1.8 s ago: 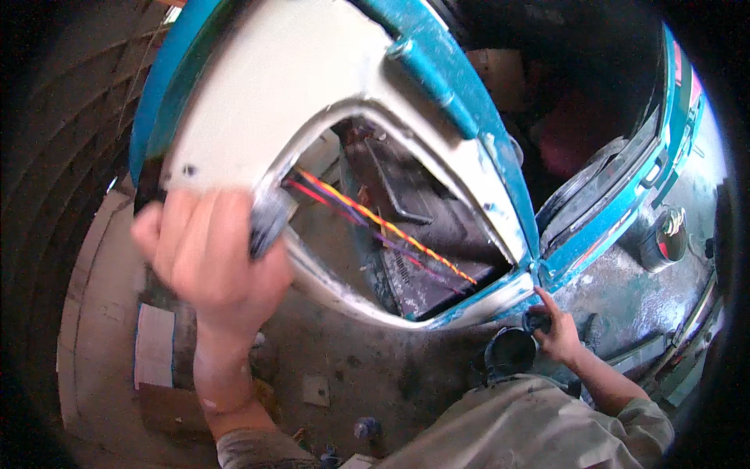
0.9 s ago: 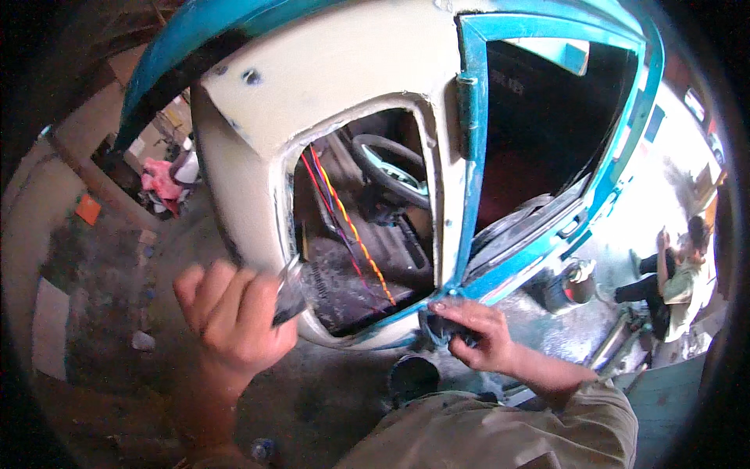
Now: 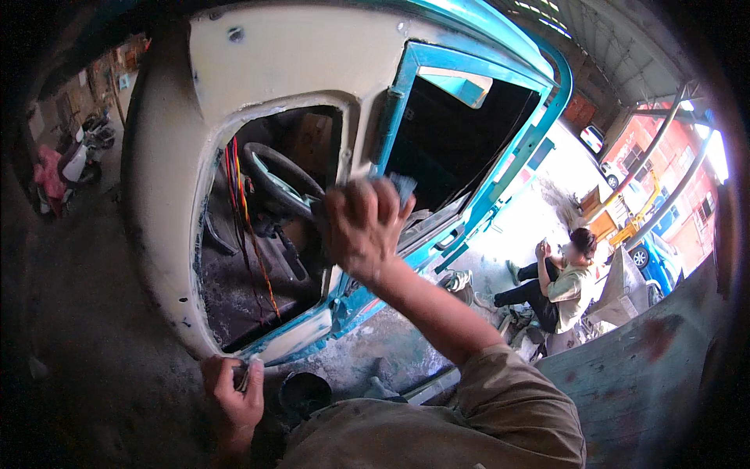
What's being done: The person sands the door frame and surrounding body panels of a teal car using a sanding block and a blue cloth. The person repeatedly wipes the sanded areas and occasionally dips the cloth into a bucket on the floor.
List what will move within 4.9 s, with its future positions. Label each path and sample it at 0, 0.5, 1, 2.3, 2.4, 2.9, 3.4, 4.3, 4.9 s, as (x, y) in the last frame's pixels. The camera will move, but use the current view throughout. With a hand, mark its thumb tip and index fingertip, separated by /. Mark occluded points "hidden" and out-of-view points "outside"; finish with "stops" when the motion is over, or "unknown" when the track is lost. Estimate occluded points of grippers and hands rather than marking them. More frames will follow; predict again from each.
folded sandpaper block: (240, 375) (312, 353) (310, 332) (377, 156) (372, 154) (383, 129) (344, 120) (342, 124) (381, 133)
blue cloth: (381, 193) (299, 351) (294, 360) (198, 318) (200, 319) (208, 327) (198, 334) (203, 340) (214, 336)
left hand: (255, 363)/(244, 371) (303, 348)/(306, 333) (284, 351)/(283, 351) (221, 321)/(225, 330) (222, 322)/(226, 331) (226, 327)/(231, 337) (208, 334)/(218, 346) (215, 339)/(224, 348) (224, 338)/(232, 347)
right hand: (320, 228)/(320, 202) (301, 361)/(298, 331) (318, 339)/(314, 330) (365, 149)/(378, 133) (363, 140)/(375, 131) (349, 111)/(366, 111) (337, 96)/(334, 85) (323, 99)/(316, 85) (345, 102)/(362, 90)

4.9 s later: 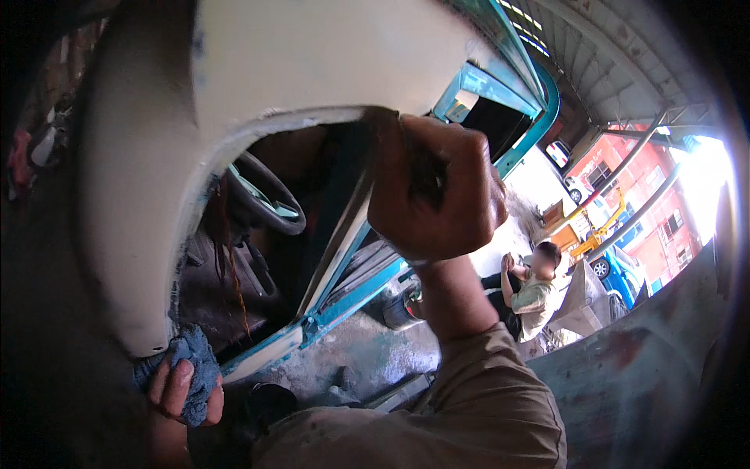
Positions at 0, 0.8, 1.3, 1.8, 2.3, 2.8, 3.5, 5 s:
folded sandpaper block: (422, 171) (423, 168) (414, 192) (389, 170) (394, 198) (385, 171) (391, 153) hidden
blue cloth: (185, 371) (183, 373) (172, 381) (178, 374) (171, 379) (171, 378) (178, 356) (170, 352)
left hand: (196, 371)/(208, 384) (197, 376)/(207, 389) (182, 380)/(192, 393) (191, 378)/(204, 391) (185, 385)/(197, 394) (179, 379)/(198, 394) (197, 362)/(204, 372) (182, 357)/(169, 357)
right hand: (379, 123)/(405, 112) (374, 120)/(402, 124) (365, 150)/(391, 155) (360, 121)/(385, 107) (354, 162)/(381, 166) (348, 137)/(378, 110) (393, 127)/(404, 135) (344, 144)/(367, 153)

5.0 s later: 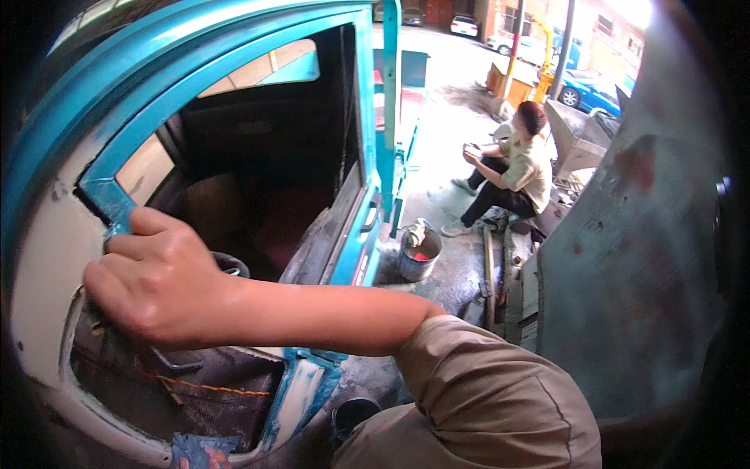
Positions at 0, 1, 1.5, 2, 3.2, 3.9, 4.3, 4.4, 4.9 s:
folded sandpaper block: hidden (193, 327) (278, 339) (304, 319) (131, 209) (125, 195) (133, 153) (113, 141) (126, 149)
blue cloth: (202, 450) (193, 460) (87, 262) (261, 360) hidden (17, 260) (45, 246) (24, 240) (33, 231)
left hand: (213, 448)/(202, 454) (209, 451)/(211, 458) (125, 241)/(127, 238) (282, 361)/(284, 355) unknown
right hand: (109, 296)/(120, 289) (189, 325)/(194, 321) (270, 343)/(274, 337) (301, 322)/(303, 315) (126, 224)/(119, 198) (108, 206)/(107, 185) (119, 185)/(119, 170) (110, 181)/(112, 166) (110, 189)/(128, 186)

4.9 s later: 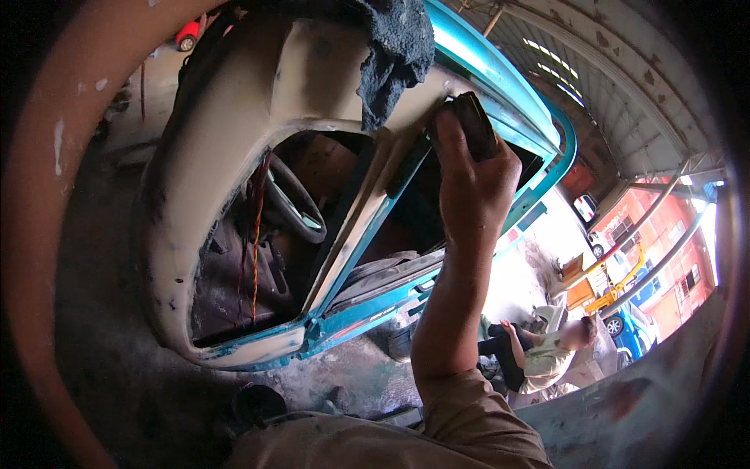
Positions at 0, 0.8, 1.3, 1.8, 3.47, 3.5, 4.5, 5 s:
folded sandpaper block: (471, 124) (492, 118) (457, 198) (395, 284) (301, 290) (299, 281) (386, 89) (378, 105)
blue cloth: (395, 56) (397, 55) (357, 17) outside (395, 329) (396, 329) (391, 341) (393, 342)
left hand: outside outside outside outside (310, 289)/(283, 275) (307, 282)/(276, 267) (391, 97)/(375, 87) (378, 110)/(371, 101)
right hand: (441, 122)/(437, 130) (471, 120)/(465, 127) (459, 187)/(456, 178) (383, 297)/(386, 277) (392, 320)/(387, 288) (392, 321)/(386, 290) (395, 332)/(385, 312) (394, 336)/(387, 315)

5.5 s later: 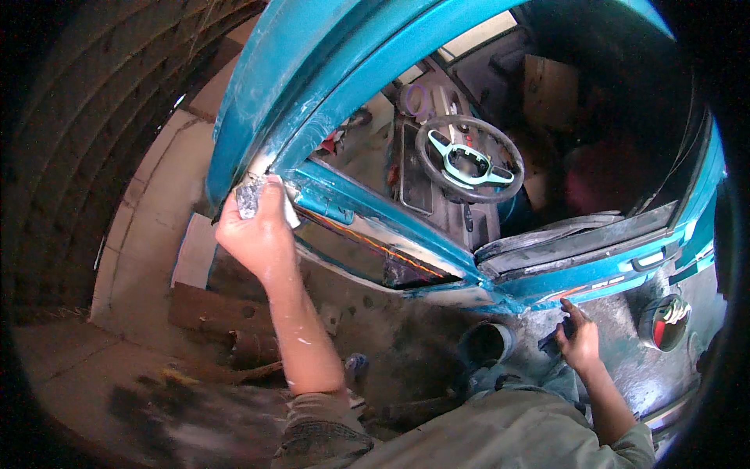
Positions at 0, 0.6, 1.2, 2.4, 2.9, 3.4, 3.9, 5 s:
folded sandpaper block: (253, 198) (248, 199) (247, 198) (245, 198) (267, 202) (257, 201) (258, 195) (289, 168)
blue cloth: (555, 338) (558, 337) (561, 338) (563, 337) (566, 340) (565, 342) (554, 345) (524, 346)
left hand: (275, 179)/(269, 177) (273, 179)/(268, 178) (270, 178)/(265, 181) (268, 178)/(260, 180) (282, 180)/(275, 184) (263, 192)/(252, 194) (254, 186)/(251, 177) (279, 153)/(266, 158)
right hand: (562, 328)/(564, 301) (565, 330)/(569, 301) (569, 330)/(572, 303) (569, 332)/(573, 305) (573, 331)/(577, 307) (570, 335)/(574, 310) (560, 338)/(563, 312) (526, 345)/(535, 320)

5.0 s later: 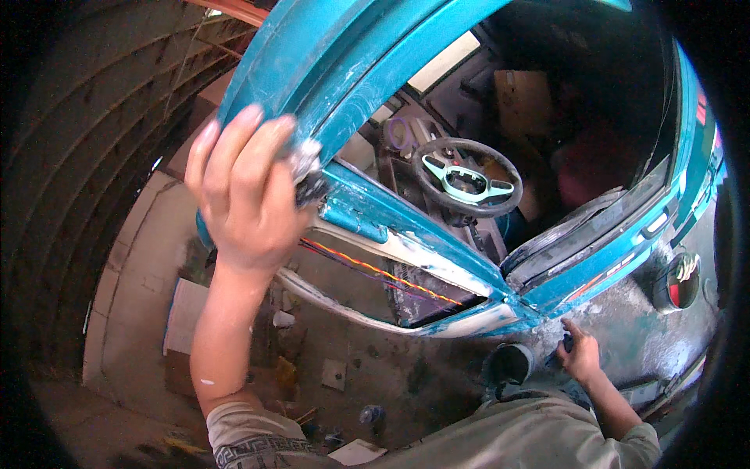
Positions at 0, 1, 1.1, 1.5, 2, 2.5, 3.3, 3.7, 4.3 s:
folded sandpaper block: (307, 176) (302, 175) (279, 206) (282, 200) (247, 250) (290, 212) (286, 203) (289, 218) (396, 258)
left hand: (294, 159)/(279, 164) (287, 160)/(272, 175) (277, 175)/(264, 191) (278, 168)/(265, 188) (259, 224)/(248, 227) (306, 191)/(294, 198) (299, 189)/(283, 211) (305, 198)/(290, 215) (398, 256)/(388, 262)

